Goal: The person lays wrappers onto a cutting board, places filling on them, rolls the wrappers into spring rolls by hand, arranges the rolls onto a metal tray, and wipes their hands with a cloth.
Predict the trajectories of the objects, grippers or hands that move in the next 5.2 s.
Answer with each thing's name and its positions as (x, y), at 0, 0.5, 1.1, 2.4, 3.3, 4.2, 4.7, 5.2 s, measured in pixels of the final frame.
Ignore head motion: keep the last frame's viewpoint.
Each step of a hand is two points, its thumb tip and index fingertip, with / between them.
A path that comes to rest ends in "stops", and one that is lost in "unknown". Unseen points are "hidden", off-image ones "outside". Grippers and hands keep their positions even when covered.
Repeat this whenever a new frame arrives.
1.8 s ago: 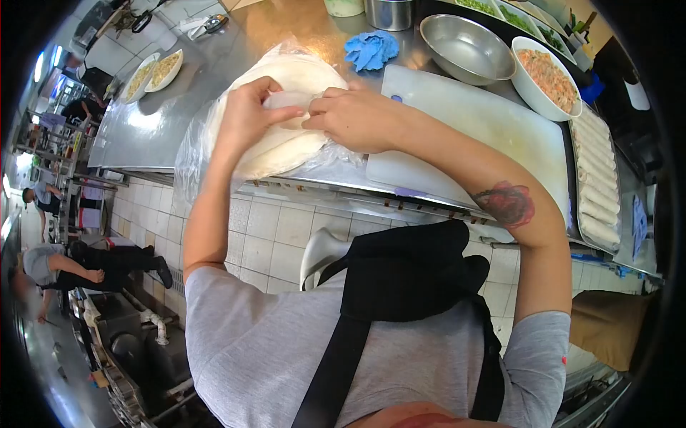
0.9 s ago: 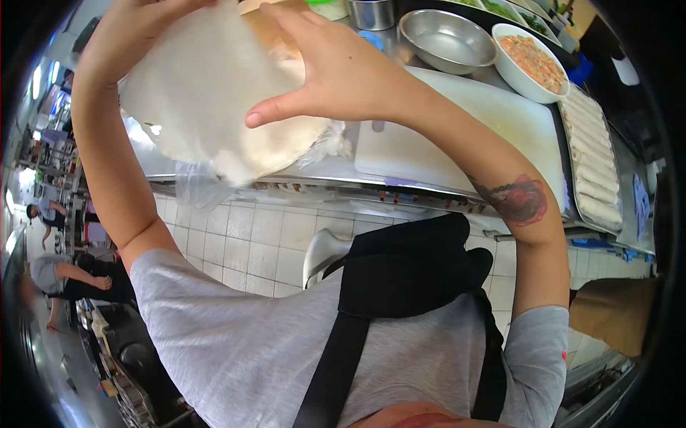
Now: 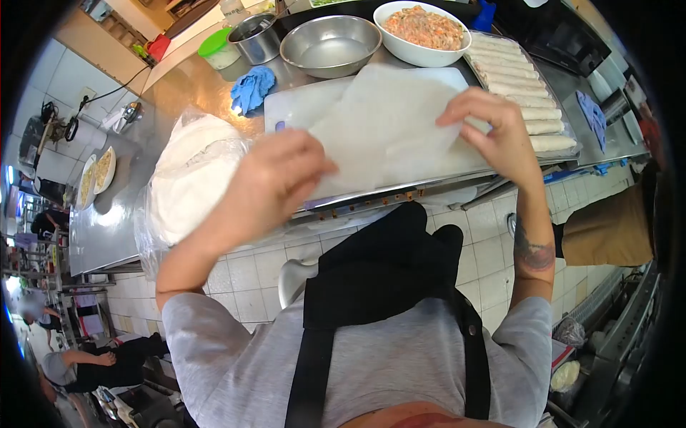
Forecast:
thin white spring roll wrapper: (381, 131) (388, 143) (369, 138) (373, 140) (372, 132) stops
portion of orange-pink filling: hidden hidden hidden hidden hidden hidden (418, 22) (433, 20)
left hand: (307, 175)/(325, 170) (305, 137)/(299, 106) (301, 142)/(300, 120) (309, 166)/(305, 151) (308, 171)/(304, 164) (286, 165)/(286, 154) (293, 165)/(291, 155) (295, 166)/(292, 156)
right hand: (460, 121)/(449, 115) (415, 52)/(399, 36) (389, 68)/(376, 54) (435, 168)/(466, 154) (328, 171)/(316, 125) (415, 21)/(427, 10) (413, 33)/(407, 13) (431, 32)/(424, 12)

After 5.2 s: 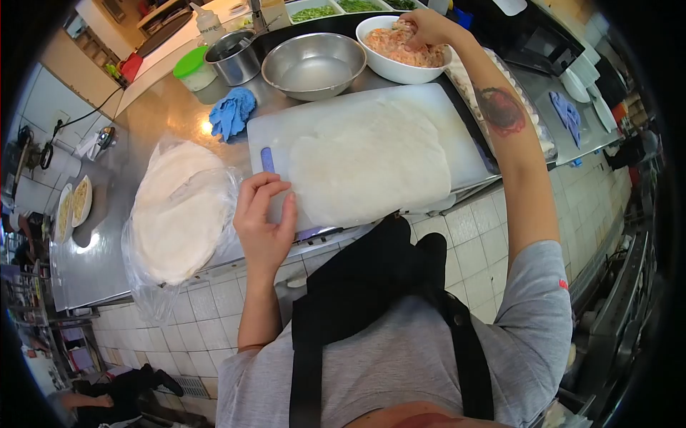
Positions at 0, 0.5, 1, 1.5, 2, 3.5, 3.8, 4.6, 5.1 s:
portion of orange-pink filling: (413, 34) (423, 21) (374, 174) (369, 183) (370, 184) (375, 186) (373, 186) (397, 177) (411, 178)
left hand: (288, 197)/(284, 186) (283, 193)/(279, 182) (354, 196)/(354, 180) (365, 193)/(358, 166) (358, 197)/(362, 173) (341, 205)/(347, 180) (332, 202)/(339, 173) (399, 188)/(396, 170) (409, 183)/(409, 169)
right hand: (411, 47)/(403, 26) (419, 28)/(417, 21) (381, 184)/(374, 155) (381, 198)/(382, 180) (383, 191)/(376, 171) (390, 196)/(382, 170) (402, 183)/(398, 164) (411, 190)/(403, 168) (427, 181)/(420, 162)

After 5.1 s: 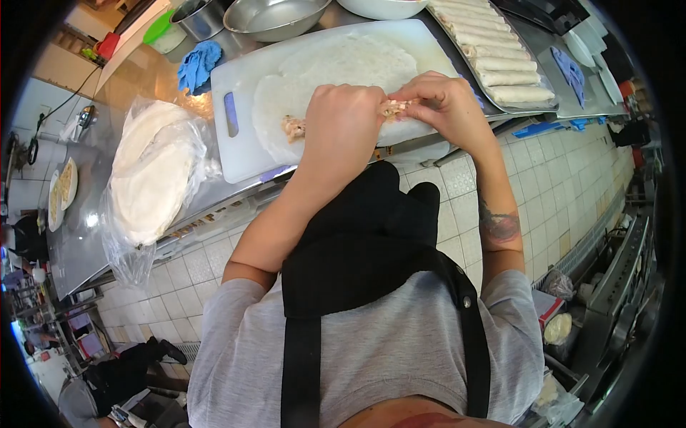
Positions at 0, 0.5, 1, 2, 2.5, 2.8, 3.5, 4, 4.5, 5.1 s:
portion of orange-pink filling: (384, 110) (362, 115) (370, 116) (390, 110) (354, 116) (351, 116) (345, 120) (332, 124) (391, 108) (358, 116)
left hand: (381, 115)/(381, 100) (345, 119)/(343, 107) (360, 115)/(362, 107) (384, 116)/(385, 101) (304, 131)/(307, 119) (301, 135)/(302, 118) (319, 131)/(316, 116) (314, 142)/(312, 102) (284, 144)/(288, 119) (287, 149)/(283, 119)
right hand: (403, 114)/(395, 94) (386, 117)/(380, 107) (380, 114)/(378, 107) (400, 117)/(392, 98) (417, 103)/(412, 95) (418, 103)/(421, 99) (355, 125)/(348, 100) (334, 136)/(337, 111) (305, 141)/(313, 122) (417, 120)/(404, 94)

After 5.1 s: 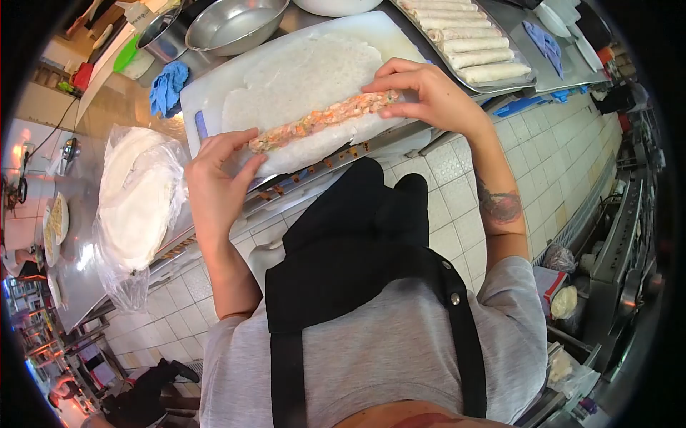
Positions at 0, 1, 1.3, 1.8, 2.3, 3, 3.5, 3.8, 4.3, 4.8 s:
thin white spring roll wrapper: (311, 96) (311, 96) (311, 96) (311, 96) (311, 96) (311, 96) (311, 96) (302, 98) (308, 99) (300, 81)
portion of orange-pink filling: (324, 118) (316, 121) (316, 121) (316, 121) (327, 117) (311, 122) (283, 135) (310, 124) (320, 118) (320, 118)
left hand: (258, 161)/(250, 131) (255, 165)/(243, 135) (256, 164)/(243, 134) (261, 163)/(249, 133) (316, 120)/(314, 114) (310, 138)/(304, 115) (270, 180)/(262, 166) (286, 183)/(286, 165) (294, 174)/(296, 164) (244, 87)/(249, 73)
right hand: (386, 113)/(369, 88) (348, 5)/outside (349, 6)/outside (325, 106)/(321, 101) (338, 105)/(339, 94) (331, 128)/(320, 105) (289, 151)/(287, 128) (330, 125)/(328, 107) (391, 134)/(381, 120) (355, 51)/(351, 44)

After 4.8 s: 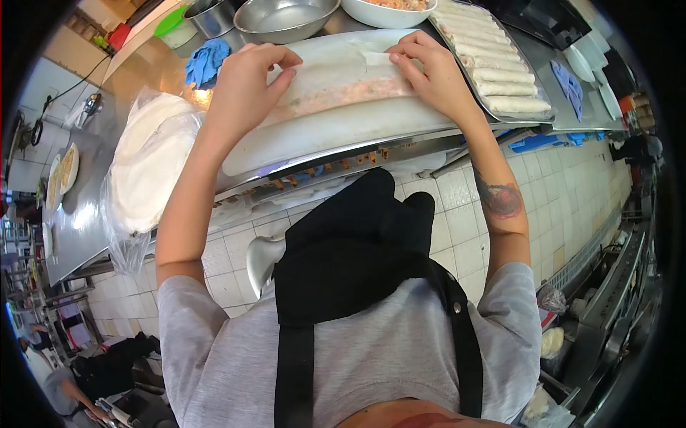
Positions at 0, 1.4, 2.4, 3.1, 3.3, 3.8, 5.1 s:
thin white spring roll wrapper: (338, 80) (320, 82) (330, 101) (322, 104) (320, 104) (333, 101) (324, 101)
portion of orange-pink filling: (338, 96) (297, 117) hidden hidden hidden hidden hidden
left hand: (286, 73)/(294, 62) (371, 120)/(369, 96) (305, 129)/(301, 107) (313, 124)/(307, 106) (305, 129)/(300, 110) (302, 131)/(302, 107) (302, 115)/(311, 94)
right hand: (394, 61)/(391, 55) (394, 107)/(384, 86) (360, 119)/(352, 101) (339, 123)/(336, 104) (336, 125)/(334, 106) (349, 115)/(343, 92) (343, 110)/(335, 92)

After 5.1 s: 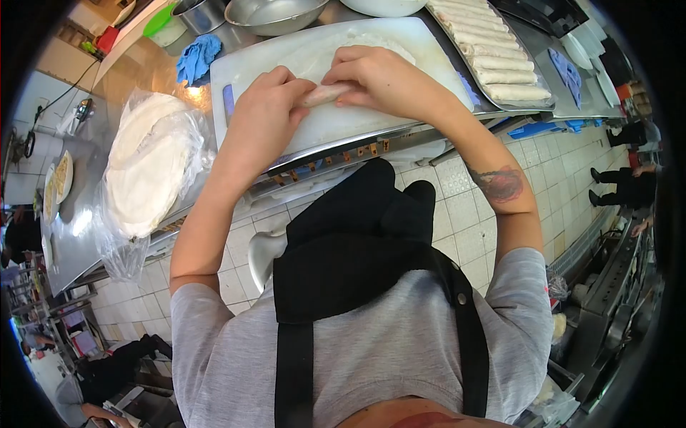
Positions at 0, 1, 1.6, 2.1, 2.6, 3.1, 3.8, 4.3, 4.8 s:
thin white spring roll wrapper: (325, 93) (333, 71) (334, 74) (335, 70) (332, 64) (326, 56) (320, 49) (312, 51) (298, 45)
left hand: (300, 107)/(309, 86) (285, 78)/(298, 68) (282, 93)/(286, 80) (273, 84)/(277, 75) (272, 83)/(277, 68) (263, 66)/(267, 60) (268, 59)/(267, 52) (271, 66)/(271, 55) (261, 57)/(264, 52)
right hand: (343, 102)/(334, 83) (376, 59)/(356, 48) (386, 75)/(379, 59) (400, 63)/(395, 56) (388, 54)/(380, 47) (379, 41)/(374, 40) (367, 39)/(360, 35) (359, 49)/(340, 38) (350, 35)/(331, 30)

